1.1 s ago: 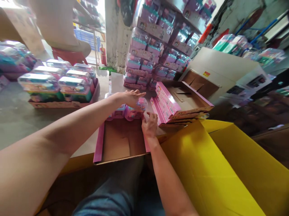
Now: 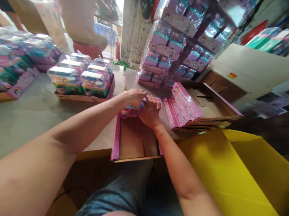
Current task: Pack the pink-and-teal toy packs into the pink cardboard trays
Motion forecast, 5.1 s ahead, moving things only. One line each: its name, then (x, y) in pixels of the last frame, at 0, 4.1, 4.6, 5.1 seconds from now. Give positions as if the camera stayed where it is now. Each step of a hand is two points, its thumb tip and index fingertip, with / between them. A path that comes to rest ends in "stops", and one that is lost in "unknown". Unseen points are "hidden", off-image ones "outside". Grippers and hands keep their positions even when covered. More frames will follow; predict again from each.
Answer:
large yellow plastic bin: hidden outside (236, 194) (238, 193)
left hand: (139, 109)/(147, 95) outside outside outside
right hand: (142, 112)/(142, 100) outside outside unknown

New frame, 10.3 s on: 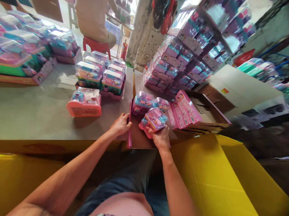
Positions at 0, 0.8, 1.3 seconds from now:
pink toy pack with clear lid: (154, 122) (145, 126) (144, 117)
right hand: (146, 131)/(153, 123) (144, 134)/(154, 113) (142, 123)/(153, 109)

